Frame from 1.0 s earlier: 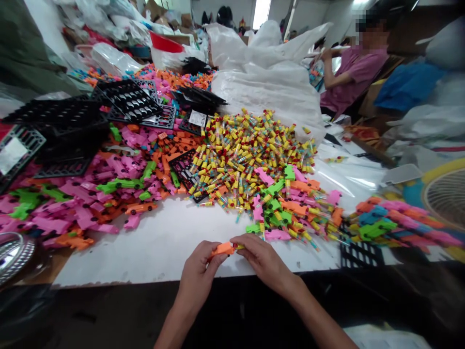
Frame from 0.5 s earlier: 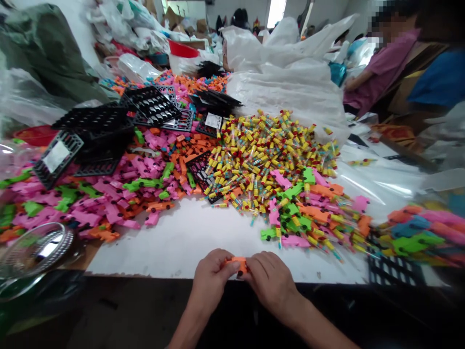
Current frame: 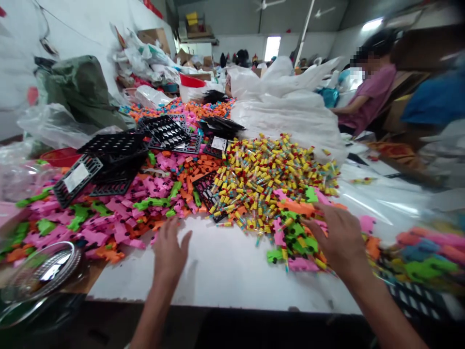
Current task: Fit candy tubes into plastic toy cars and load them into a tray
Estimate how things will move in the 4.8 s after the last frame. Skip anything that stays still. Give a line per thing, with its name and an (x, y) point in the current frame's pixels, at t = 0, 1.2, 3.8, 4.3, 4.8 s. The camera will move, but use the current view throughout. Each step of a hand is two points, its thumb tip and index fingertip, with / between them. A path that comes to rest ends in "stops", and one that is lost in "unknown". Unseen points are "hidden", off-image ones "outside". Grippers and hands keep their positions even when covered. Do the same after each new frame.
orange toy car: hidden (219, 254) hidden (270, 239) (293, 216)
left hand: (188, 232)/(178, 220) (217, 260)/(215, 251) unknown
right hand: (304, 223)/(313, 207) (254, 253)/(248, 250) unknown

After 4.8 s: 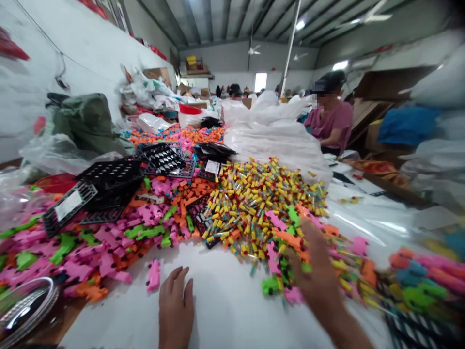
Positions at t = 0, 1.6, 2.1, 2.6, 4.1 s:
black perforated plastic tray: (202, 218) (202, 218) (208, 215) (192, 152) (192, 152)

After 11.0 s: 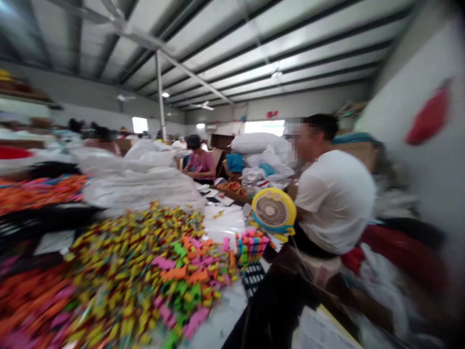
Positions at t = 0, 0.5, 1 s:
right hand: (186, 320)/(184, 315) outside outside

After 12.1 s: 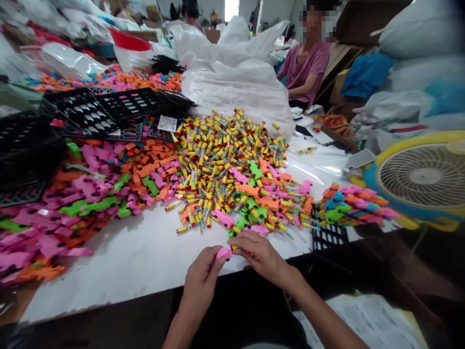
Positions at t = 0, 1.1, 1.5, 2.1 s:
pink toy car: (224, 253) (218, 264) (217, 268) hidden

